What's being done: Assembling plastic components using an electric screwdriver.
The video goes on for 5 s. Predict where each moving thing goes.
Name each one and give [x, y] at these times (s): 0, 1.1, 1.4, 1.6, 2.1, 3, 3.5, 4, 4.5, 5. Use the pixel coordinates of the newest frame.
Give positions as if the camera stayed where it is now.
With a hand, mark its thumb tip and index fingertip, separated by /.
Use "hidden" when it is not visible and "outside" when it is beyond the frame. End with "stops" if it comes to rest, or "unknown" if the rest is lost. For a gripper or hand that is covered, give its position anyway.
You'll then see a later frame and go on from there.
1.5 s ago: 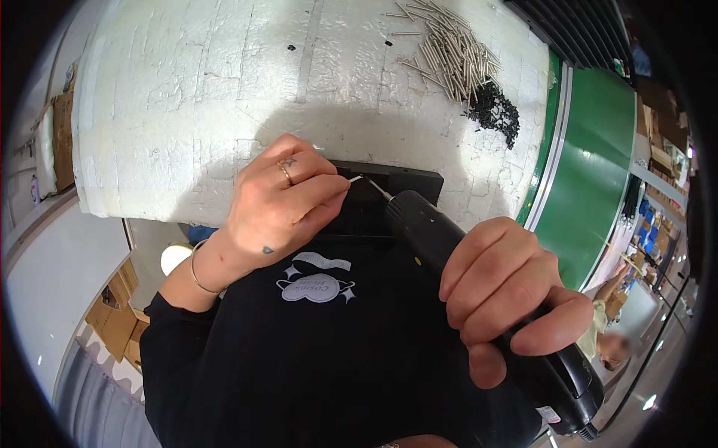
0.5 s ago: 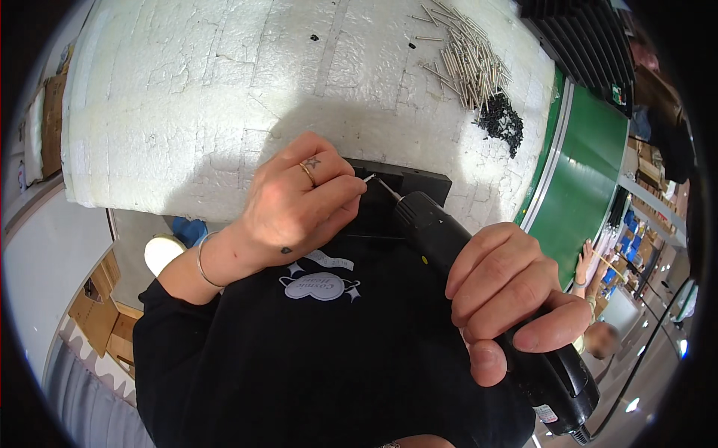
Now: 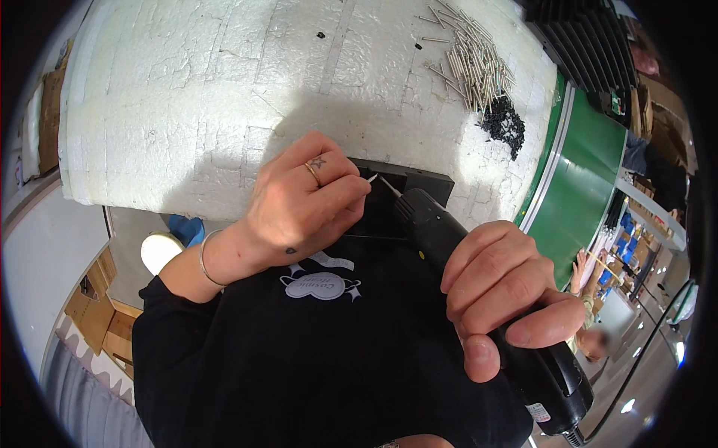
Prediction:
black electric screwdriver: [496, 305] [522, 283] [587, 209] [587, 203] [596, 243] [599, 283] [598, 281] [580, 284] [529, 304] [523, 295]
thin silver spring: hidden hidden hidden hidden hidden hidden [434, 16] [454, 114] [415, 179] [409, 178]
left hand: [348, 190]/[360, 185] [367, 218]/[361, 207] [359, 195]/[362, 179] [373, 178]/[379, 162] [475, 131]/[487, 124] [485, 181]/[503, 163] outside [394, 109]/[399, 103] [365, 182]/[378, 173] [362, 180]/[376, 172]
right hand: [461, 336]/[512, 332] [499, 324]/[550, 308] [599, 200]/[617, 180] [589, 185]/[609, 168] [609, 248]/[633, 233] [599, 319]/[625, 306] [595, 304]/[625, 287] [580, 323]/[613, 305] [489, 360]/[546, 332] [485, 337]/[541, 315]

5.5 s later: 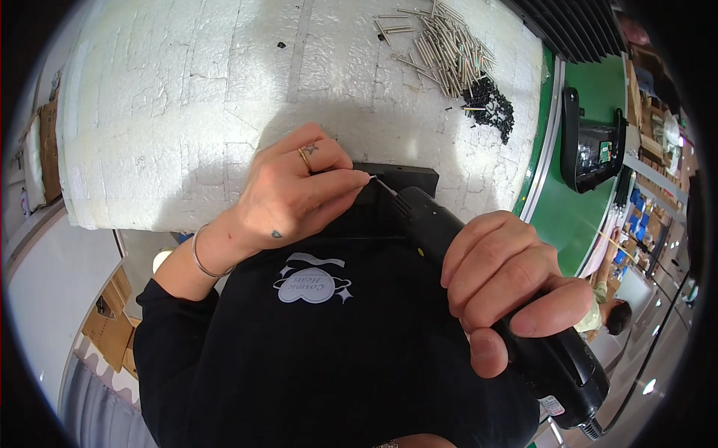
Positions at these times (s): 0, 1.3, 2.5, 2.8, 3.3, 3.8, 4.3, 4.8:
black electric screwdriver: [501, 300] [475, 286] [580, 150] [612, 233] [621, 252] [614, 255] [615, 241] [602, 262]
black curved plastic panel: [361, 204] [361, 204] [130, 73] [126, 80] stops
black curved plastic panel: hidden hidden hidden hidden hidden outside [379, 168] [378, 173]
thin silver spring: [371, 177] [369, 179] [149, 89] [108, 79] stops
left hand: [349, 185]/[360, 177] [355, 210]/[357, 192] [216, 66]/[204, 10] [422, 131]/[435, 111] [427, 136]/[446, 128] outside [360, 195]/[411, 119] [387, 72]/[396, 66]
right hand: [460, 346]/[524, 323] [398, 337]/[483, 307] [577, 125]/[595, 111] [623, 261]/[649, 224] [620, 296]/[648, 271] [613, 264]/[631, 243] [624, 263]/[642, 244] [609, 287]/[630, 262]

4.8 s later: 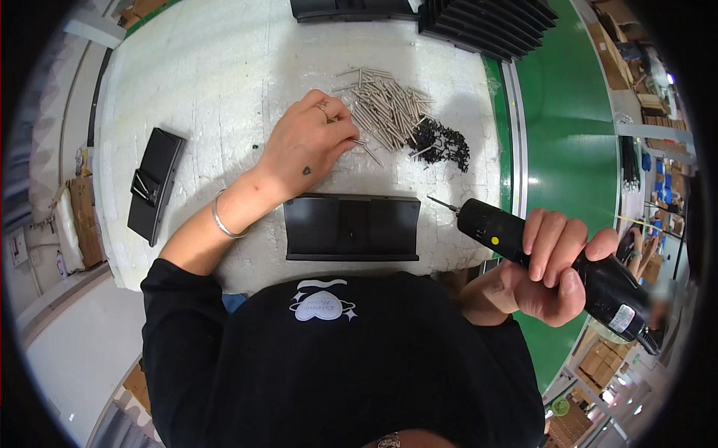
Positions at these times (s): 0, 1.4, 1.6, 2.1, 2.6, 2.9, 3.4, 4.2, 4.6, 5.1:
black electric screwdriver: [556, 262] [431, 262] [417, 263] [420, 277] [532, 196] [534, 195] [534, 273] [519, 274] [518, 268] [474, 281]
thin silver spring: [359, 143] [351, 204] [355, 208] [352, 212] [352, 221] [352, 221] [352, 221] [352, 221] [352, 221] hidden
thin silver spring: hidden hidden hidden hidden hidden hidden hidden hidden [337, 100] [358, 214]
left hand: [349, 145]/[353, 139] [335, 220]/[339, 209] [341, 227]/[345, 217] [341, 233]/[348, 226] [353, 241]/[345, 230] [363, 225]/[363, 215] [406, 199]/[415, 189] [387, 199]/[397, 184] [325, 118]/[325, 119] [346, 222]/[347, 214]
right hand: [571, 285]/[593, 251] [413, 293]/[462, 257] [383, 285]/[423, 252] [356, 279]/[382, 254] [527, 182]/[548, 147] [521, 175]/[548, 153] [544, 312]/[577, 281] [535, 308]/[570, 277] [534, 296]/[567, 262] [467, 315]/[513, 285]

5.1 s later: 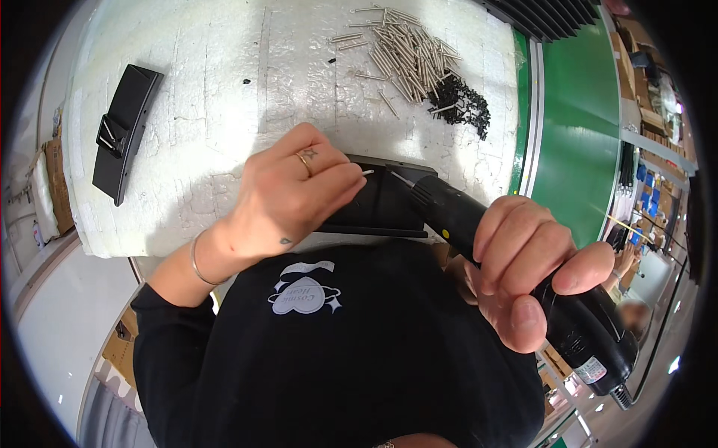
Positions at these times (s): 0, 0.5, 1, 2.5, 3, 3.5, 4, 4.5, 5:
black electric screwdriver: [527, 271] [519, 270] [508, 265] [587, 217] [571, 179] [589, 219] [591, 234] [592, 253] [587, 256]
left hand: [350, 181]/[355, 171] [361, 181]/[357, 175] [366, 186]/[353, 187] [330, 235]/[365, 157] [379, 187]/[396, 156] [434, 131]/[438, 120] [430, 134]/[462, 121] [439, 137]/[496, 129] [435, 153]/[498, 153]
right hand: [512, 309]/[574, 281] [503, 298]/[563, 268] [459, 287]/[530, 259] [592, 214]/[617, 188] [561, 154]/[588, 139] [597, 228]/[630, 198] [605, 262]/[641, 236] [607, 296]/[637, 268] [613, 295]/[641, 269]

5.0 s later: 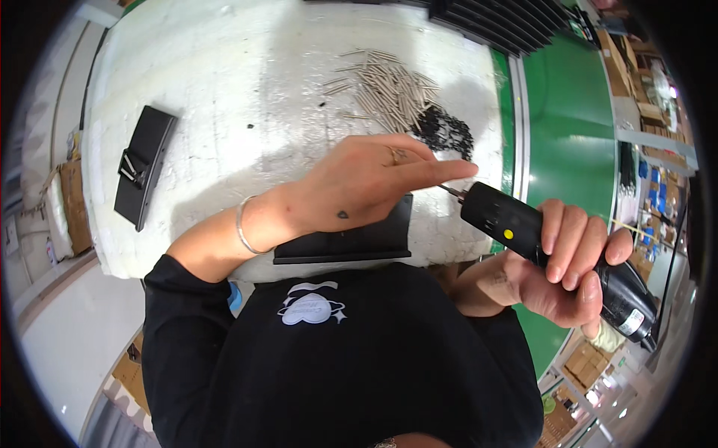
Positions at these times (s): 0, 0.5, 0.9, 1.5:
black electric screwdriver: [561, 253] [550, 245] [534, 258] [481, 282]
thin silver spring: hidden [378, 142] [359, 153] [321, 205]
left hand: [413, 177]/[467, 169] [364, 133]/[374, 127] [337, 159]/[345, 154] [316, 205]/[319, 193]
right hand: [593, 288]/[622, 256] [568, 268]/[592, 236] [547, 291]/[579, 259] [474, 325]/[534, 287]

